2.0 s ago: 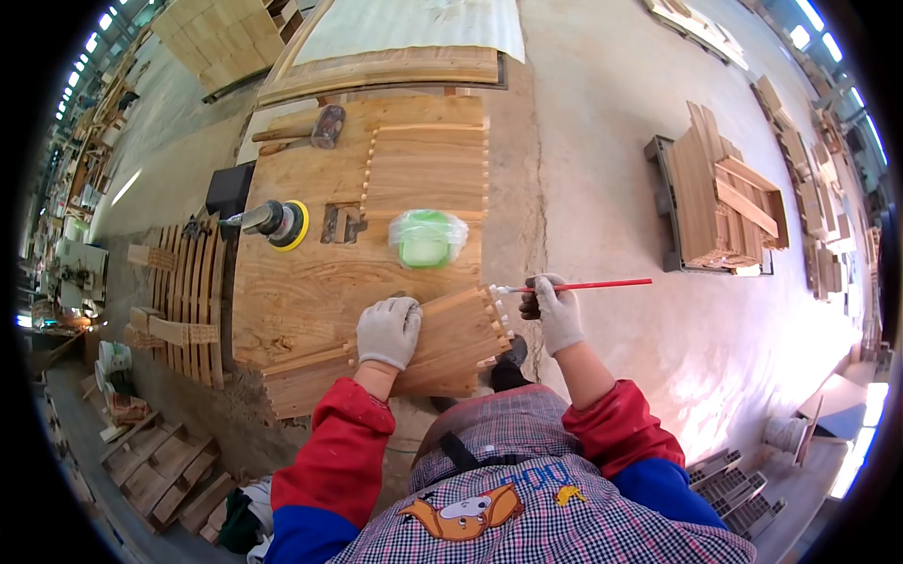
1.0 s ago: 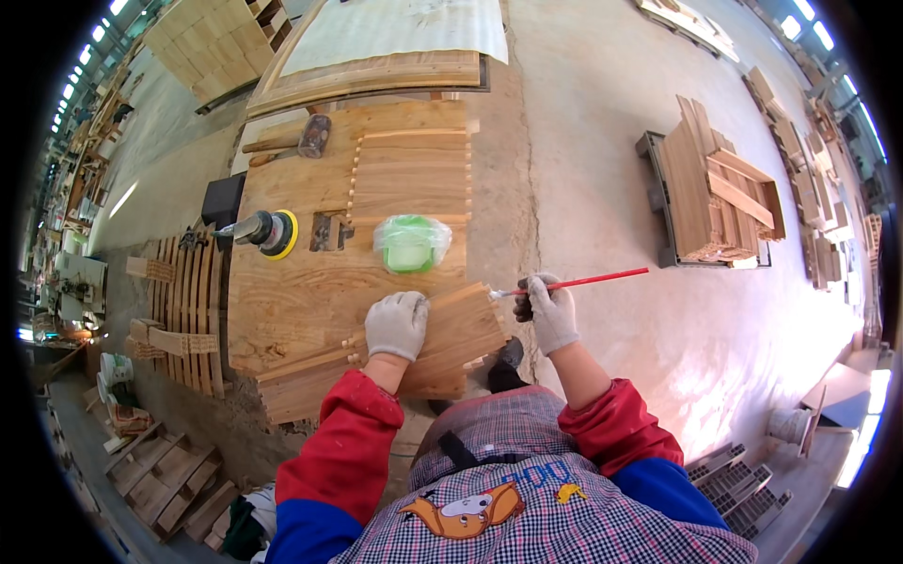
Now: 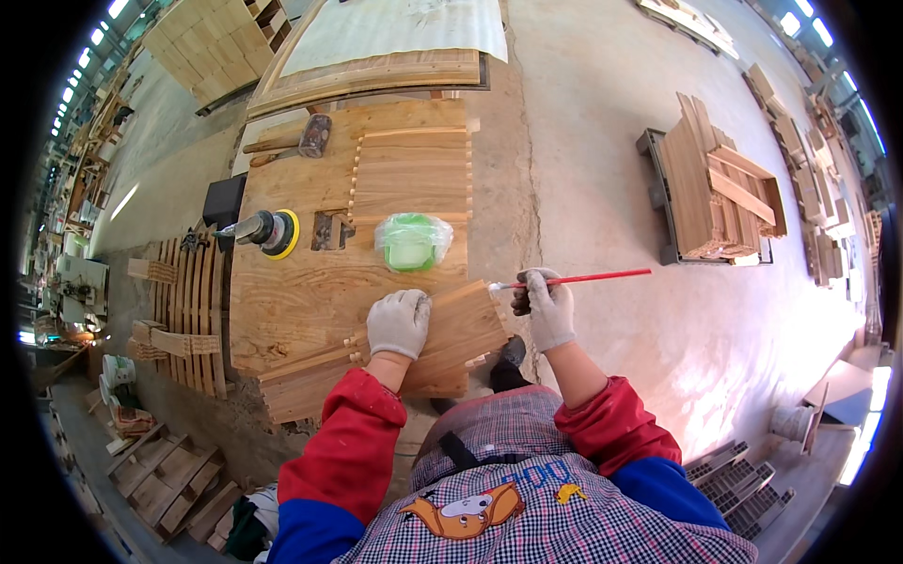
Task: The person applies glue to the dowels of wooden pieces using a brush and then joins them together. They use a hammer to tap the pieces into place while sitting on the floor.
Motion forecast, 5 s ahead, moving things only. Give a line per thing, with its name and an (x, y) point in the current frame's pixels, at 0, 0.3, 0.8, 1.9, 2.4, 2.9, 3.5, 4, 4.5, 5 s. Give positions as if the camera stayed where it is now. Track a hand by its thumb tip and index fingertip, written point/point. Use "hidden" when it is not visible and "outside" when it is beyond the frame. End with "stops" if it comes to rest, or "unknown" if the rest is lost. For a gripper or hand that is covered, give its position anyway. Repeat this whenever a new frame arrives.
red-handled glue brush: (571, 279) (577, 283) (571, 283) (575, 290) (580, 295) (583, 299) (580, 304) (572, 303) (588, 313) (590, 322)
right hand: (532, 273)/(523, 278) (536, 276)/(526, 280) (529, 279)/(521, 285) (530, 290)/(522, 300) (535, 291)/(528, 299) (541, 292)/(532, 297) (535, 306)/(527, 315) (527, 302)/(522, 308) (542, 305)/(532, 310) (539, 318)/(532, 321)

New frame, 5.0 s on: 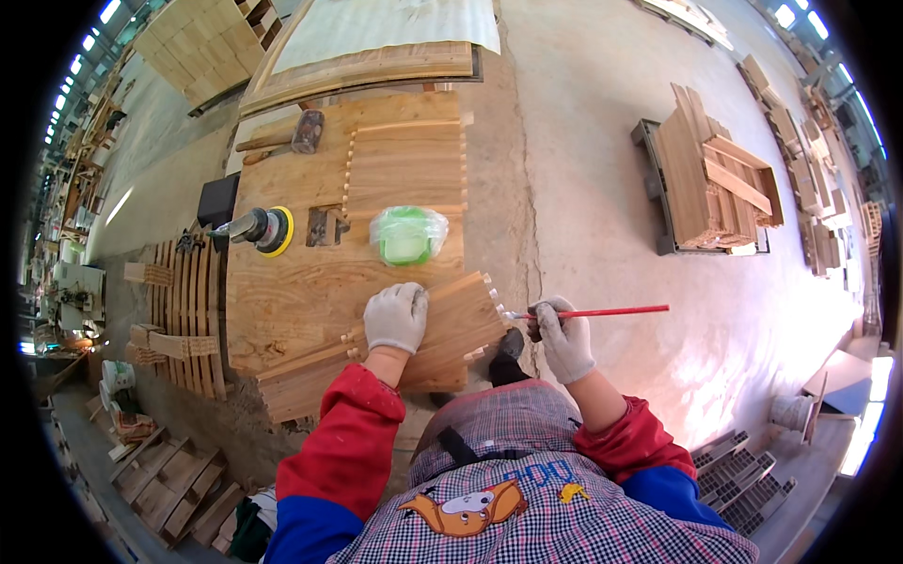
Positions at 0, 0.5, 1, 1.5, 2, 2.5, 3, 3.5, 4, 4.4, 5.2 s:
red-handled glue brush: (588, 313) (581, 310) (592, 315) (594, 315) (545, 270) (478, 223) (477, 201) (475, 184) (552, 235) (522, 324) (584, 290)
short dovetailed wooden panels: (405, 165) (405, 165) (405, 165) (405, 165) (405, 165) (403, 172) (402, 168) (418, 161) (445, 204) (441, 333) (435, 329)
right hand: (536, 309)/(530, 313) (536, 313)/(529, 323) (544, 314)/(538, 321) (550, 309)/(541, 310) (525, 253)/(525, 236) (461, 215)/(470, 205) (463, 184)/(468, 173) (467, 169)/(475, 157) (534, 210)/(537, 189) (515, 306)/(516, 286) (542, 277)/(533, 265)

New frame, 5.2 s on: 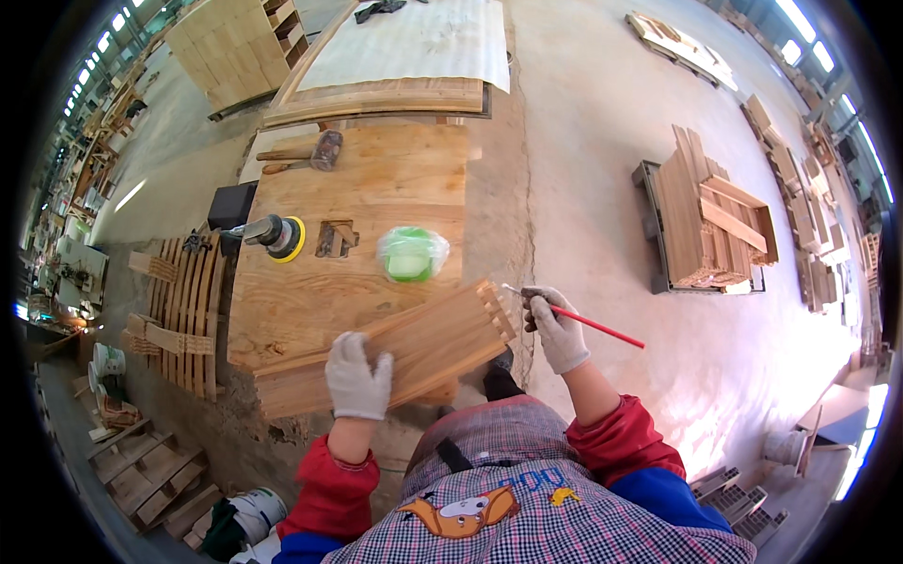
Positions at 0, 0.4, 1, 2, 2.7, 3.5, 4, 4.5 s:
red-handled glue brush: (573, 316) (564, 290) (567, 268) (562, 262) (575, 293) (571, 306) (570, 283) (573, 312)
left hand: (386, 357)/(365, 338) (435, 339)/(419, 311) unknown
right hand: (534, 301)/(527, 291) (517, 292)/(512, 292) (522, 277)/(517, 280) (519, 270)/(513, 276) (524, 294)/(516, 296) (525, 300)/(518, 301) (523, 288)/(517, 293) (533, 304)/(526, 303)

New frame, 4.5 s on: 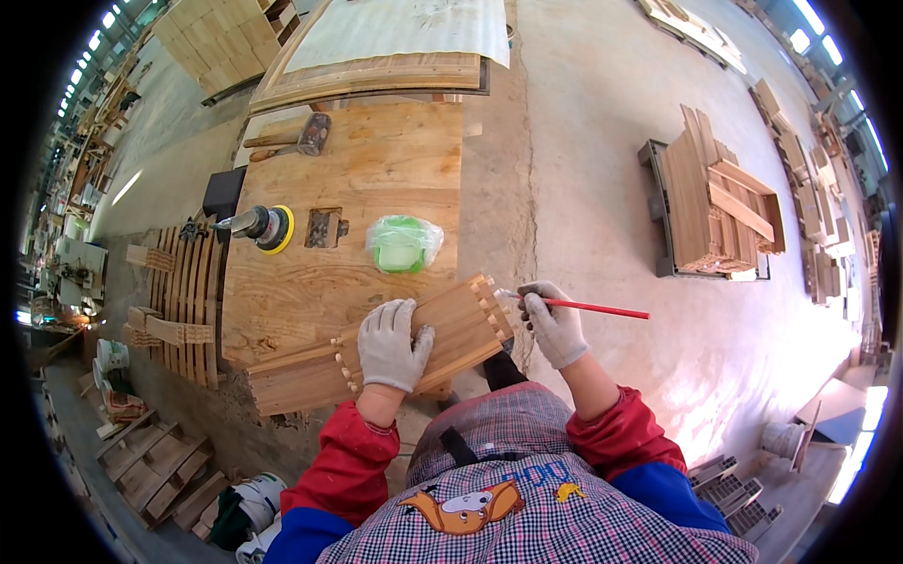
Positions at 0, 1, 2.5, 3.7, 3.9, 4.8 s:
red-handled glue brush: (573, 305) (582, 297) (573, 347) (584, 358) (588, 356) (580, 300)
right hand: (531, 296)/(524, 294) (534, 299)/(527, 305) (541, 333)/(531, 325) (540, 333)/(532, 334) (547, 335)/(540, 332) (531, 293)/(520, 294)

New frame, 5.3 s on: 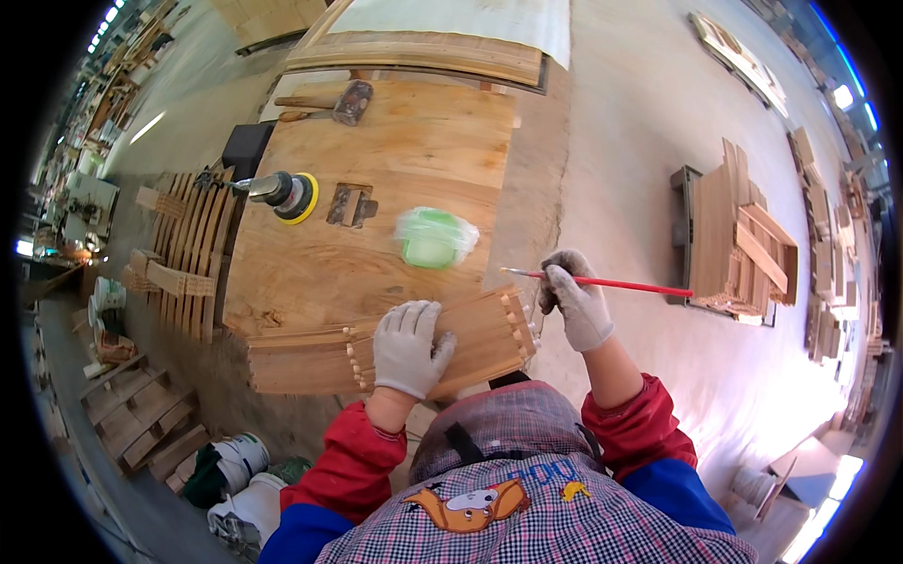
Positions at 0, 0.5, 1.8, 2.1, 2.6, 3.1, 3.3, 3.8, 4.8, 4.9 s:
red-handled glue brush: (597, 282) (478, 237) (518, 221) (520, 221) (625, 294) (617, 289) (621, 274) (619, 284) (621, 300) (622, 302)
short dovetailed wooden panels: (437, 345) (437, 345) hidden (439, 343) (465, 332) stops
right hand: (548, 270)/(540, 270) (447, 246)/(447, 245) (485, 218)/(480, 225) (495, 207)/(490, 219) (592, 279)/(583, 279) (574, 275)/(567, 280) (574, 263)/(568, 269) (567, 275)/(563, 282) (580, 281)/(570, 281) (580, 283)/(570, 282)

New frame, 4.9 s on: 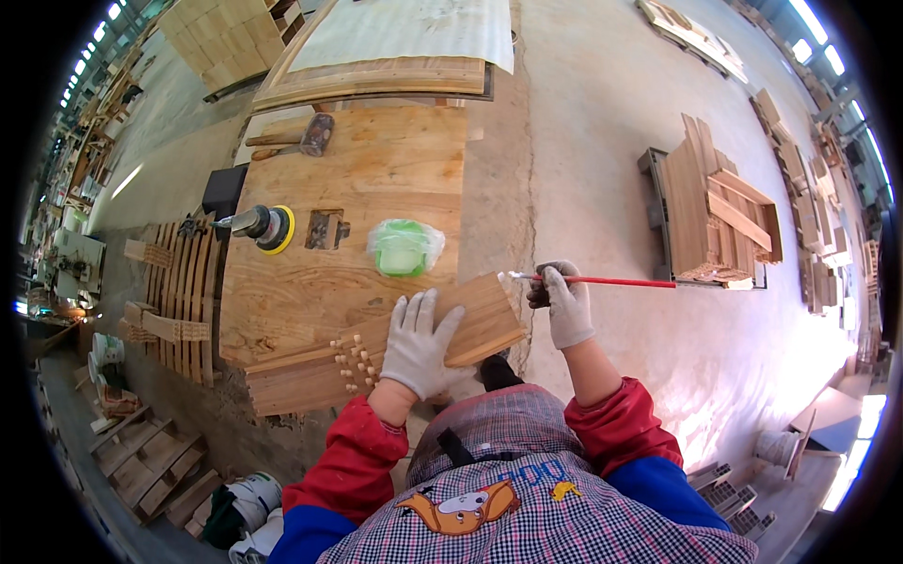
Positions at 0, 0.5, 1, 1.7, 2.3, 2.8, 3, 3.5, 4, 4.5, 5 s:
red-handled glue brush: (593, 281) (589, 282) (587, 283) (598, 297) (597, 312) (590, 301) (602, 311) (597, 328) (594, 334) (603, 333) (609, 330)
right hand: (548, 269)/(539, 271) (543, 272)/(535, 275) (534, 285)/(529, 291) (544, 289)/(538, 289) (543, 309)/(538, 313) (538, 297)/(533, 303) (548, 307)/(542, 310) (544, 319)/(536, 315) (549, 327)/(539, 321) (551, 332)/(543, 328) (557, 333)/(544, 330)

